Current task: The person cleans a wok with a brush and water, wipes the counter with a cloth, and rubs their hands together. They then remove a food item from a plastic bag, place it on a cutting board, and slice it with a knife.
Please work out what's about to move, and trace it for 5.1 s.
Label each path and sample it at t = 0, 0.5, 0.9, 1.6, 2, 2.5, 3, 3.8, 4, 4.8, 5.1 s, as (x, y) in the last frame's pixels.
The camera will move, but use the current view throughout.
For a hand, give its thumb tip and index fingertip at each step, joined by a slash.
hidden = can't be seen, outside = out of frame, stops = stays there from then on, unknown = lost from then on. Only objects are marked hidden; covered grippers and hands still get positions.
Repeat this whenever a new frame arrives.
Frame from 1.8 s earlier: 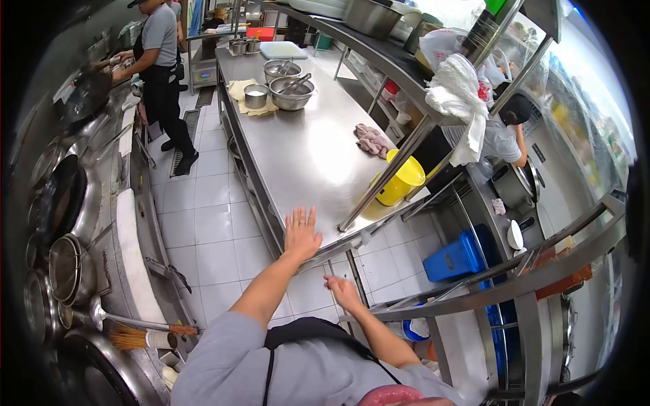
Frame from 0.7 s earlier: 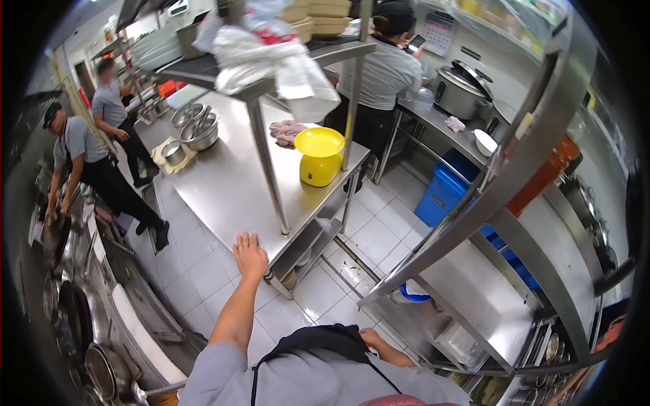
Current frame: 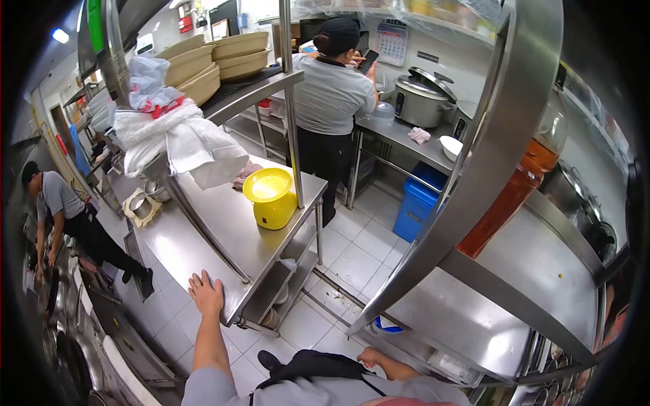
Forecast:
left hand: (217, 282)/(202, 273) (217, 282)/(202, 273) (217, 284)/(204, 271) (216, 286)/(203, 278) (212, 284)/(202, 275) (209, 284)/(195, 273) (209, 284)/(194, 277) (251, 367)/(255, 373) (239, 357)/(244, 362) (196, 252)/(197, 254) (195, 251)/(197, 252)
right hand: (357, 361)/(362, 364) (353, 354)/(358, 356) (357, 352)/(362, 360) (370, 371)/(372, 370) (354, 358)/(356, 358) (356, 357)/(361, 359) (335, 349)/(340, 349) (186, 267)/(188, 256) stops

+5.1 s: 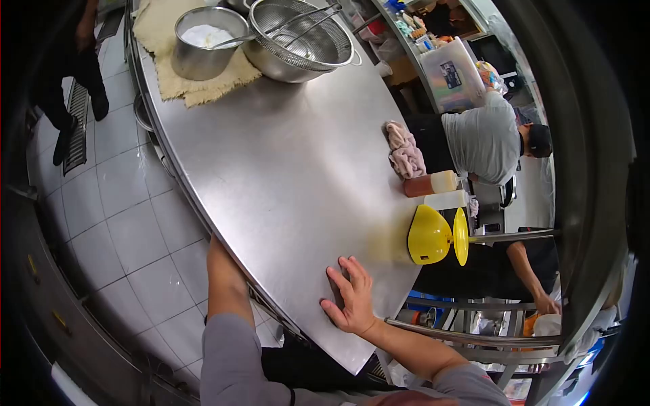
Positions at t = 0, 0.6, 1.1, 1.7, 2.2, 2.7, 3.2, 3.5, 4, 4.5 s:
white square tray: hidden (192, 246) (243, 361) (333, 351) (359, 348) (161, 361) (63, 300) hidden hidden hidden
stack of yellow food sheets: hidden (192, 244) (243, 360) (331, 352) (358, 348) (161, 360) (62, 298) hidden hidden hidden
clear plastic bag: hidden (198, 254) (252, 368) (326, 359) (356, 353) (170, 364) (59, 296) hidden hidden hidden
left hand: (224, 172)/(221, 173) (191, 268)/(179, 259) (241, 379)/(225, 369) (324, 383)/(300, 359) (357, 385)/(331, 352) (151, 372)/(142, 341) (34, 288)/(46, 266) unknown
right hand: (323, 301)/(331, 270) (330, 305)/(340, 277) (330, 306)/(340, 279) (372, 347)/(357, 327) (372, 354)/(369, 328) (190, 363)/(173, 340) (60, 284)/(58, 258) unknown

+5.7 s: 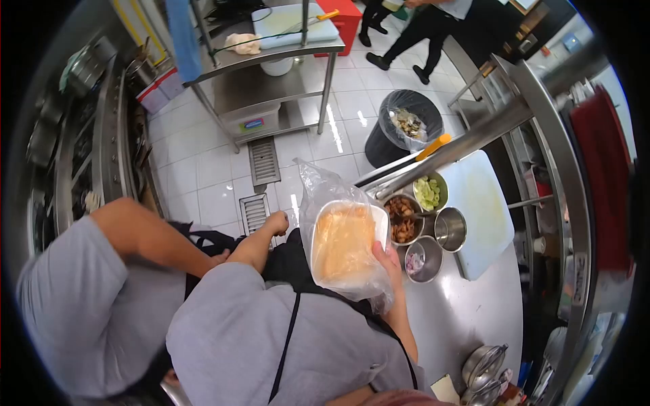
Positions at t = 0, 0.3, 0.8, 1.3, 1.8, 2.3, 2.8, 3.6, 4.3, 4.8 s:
white square tray: (348, 245) (341, 203) (337, 124) (355, 106) (394, 73) (411, 39) (440, 37) (472, 77) (514, 116) (501, 121)
stack of yellow food sheets: (345, 244) (338, 203) (335, 122) (354, 105) (393, 72) (411, 39) (439, 36) (471, 77) (514, 116) (501, 121)
clear plastic bag: (343, 235) (340, 200) (337, 119) (355, 106) (394, 74) (412, 40) (439, 37) (472, 77) (512, 115) (500, 113)
left hand: (284, 225)/(286, 224) (286, 194)/(289, 194) (261, 159)/(264, 161) (287, 123)/(291, 126) (352, 99)/(354, 103) (373, 69)/(373, 71) (391, 50)/(387, 51) (482, 77)/(477, 84) (523, 117)/(514, 124) (510, 132)/(498, 127)
right hand: (376, 242)/(368, 230) (366, 206)/(360, 199) (359, 124)/(355, 126) (369, 109)/(366, 112) (407, 78)/(403, 80) (424, 43)/(417, 45) (448, 41)/(444, 44) (477, 82)/(474, 84) (514, 112)/(508, 117) (493, 101)/(491, 102)

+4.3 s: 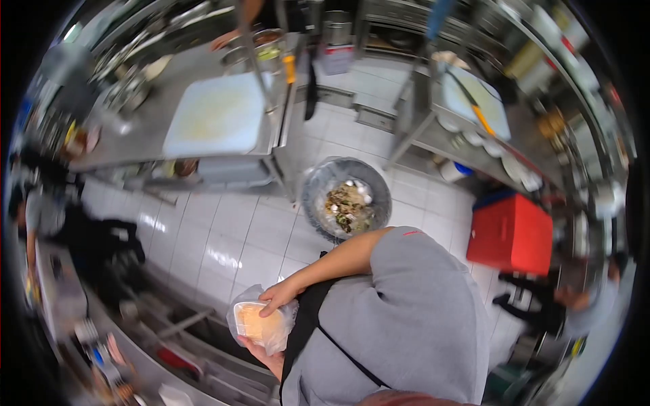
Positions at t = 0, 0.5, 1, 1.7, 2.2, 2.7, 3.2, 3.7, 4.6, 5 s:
white square tray: (258, 323) (268, 285) (364, 254) (431, 168) (456, 115) (463, 108) (458, 112) (467, 107) (481, 100) (506, 119)
stack of yellow food sheets: (259, 324) (268, 283) (366, 254) (432, 168) (457, 116) (464, 108) (458, 112) (467, 107) (481, 100) (505, 119)
clear plastic bag: (262, 321) (280, 294) (406, 261) (474, 159) (491, 103) (496, 94) (486, 96) (494, 93) (507, 89) (495, 82)
large knife with yellow handle: (472, 101) (472, 101) (472, 101) (472, 101) (472, 100) (482, 105) (478, 102) (521, 141) (522, 135) (522, 135)
left hand: (243, 340)/(249, 321) (240, 273)/(262, 267) (345, 233)/(362, 236) (413, 148)/(426, 154) (442, 95)/(449, 105) (453, 92)/(455, 97) (452, 100)/(448, 103) unknown
right hand: (262, 316)/(266, 313) (303, 272)/(305, 275) (423, 259)/(425, 271) (487, 136)/(489, 131) (482, 119)/(485, 110) (494, 103)/(496, 104) (491, 119)/(489, 109) (528, 155)/(527, 146) (492, 106)/(490, 105) (518, 123)/(514, 121)

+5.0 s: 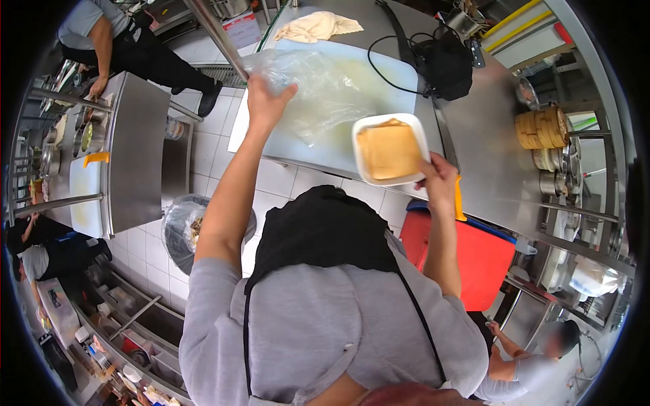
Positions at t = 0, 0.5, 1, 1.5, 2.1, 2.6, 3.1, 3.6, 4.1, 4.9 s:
white square tray: (391, 149) (350, 109) (347, 112) (343, 110) (349, 110) (355, 113) (355, 116) (386, 103) (387, 103) (392, 97)
stack of yellow food sheets: (389, 150) (347, 110) (344, 110) (336, 110) (334, 110) (345, 110) (350, 84) (322, 102) (311, 115) (331, 100)
clear plastic bag: (308, 93) (305, 89) (310, 77) stops
left hand: (290, 84)/(269, 73) (297, 93)/(273, 64) (334, 129)/(317, 100) (333, 138)/(311, 97) (325, 109)/(313, 94) (339, 107)/(329, 87) (338, 77)/(328, 64) (306, 95)/(302, 84) (296, 107)/(300, 93) (311, 96)/(314, 86)
right hand: (420, 159)/(416, 152) (373, 122)/(372, 117) (361, 106)/(369, 101) (348, 107)/(351, 98) (371, 111)/(373, 105) (372, 111)/(371, 110) (377, 111)/(374, 111) (406, 102)/(403, 103) (408, 95)/(407, 93) (453, 196)/(457, 187)

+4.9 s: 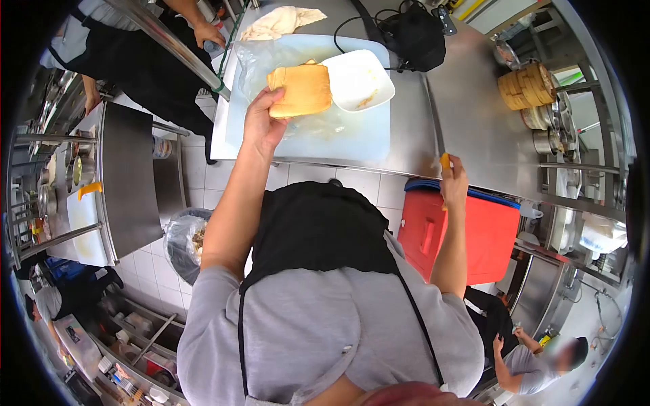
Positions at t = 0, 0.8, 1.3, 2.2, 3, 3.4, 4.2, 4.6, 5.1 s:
stack of yellow food sheets: (300, 90) (289, 101) (287, 96) (297, 98) (321, 117) (321, 118) (321, 119) (329, 116) (321, 111)
large knife with yellow handle: (440, 140) (381, 49) (382, 50) (403, 59) (426, 149) (443, 136) (440, 130) (440, 130) hidden
left hand: (278, 90)/(281, 80) (271, 100)/(275, 84) (267, 95)/(274, 82) (283, 96)/(280, 82) (301, 107)/(296, 93) (307, 99)/(307, 88) (306, 100)/(304, 91) (308, 99)/(306, 92) (283, 109)/(277, 93)
right hand: (444, 167)/(447, 157) (386, 77)/(395, 74) (386, 76)/(396, 73) (397, 85)/(412, 86) (422, 176)/(430, 171) (441, 160)/(449, 156) (341, 107)/(347, 110) (335, 115)/(340, 107) (378, 125)/(381, 117)

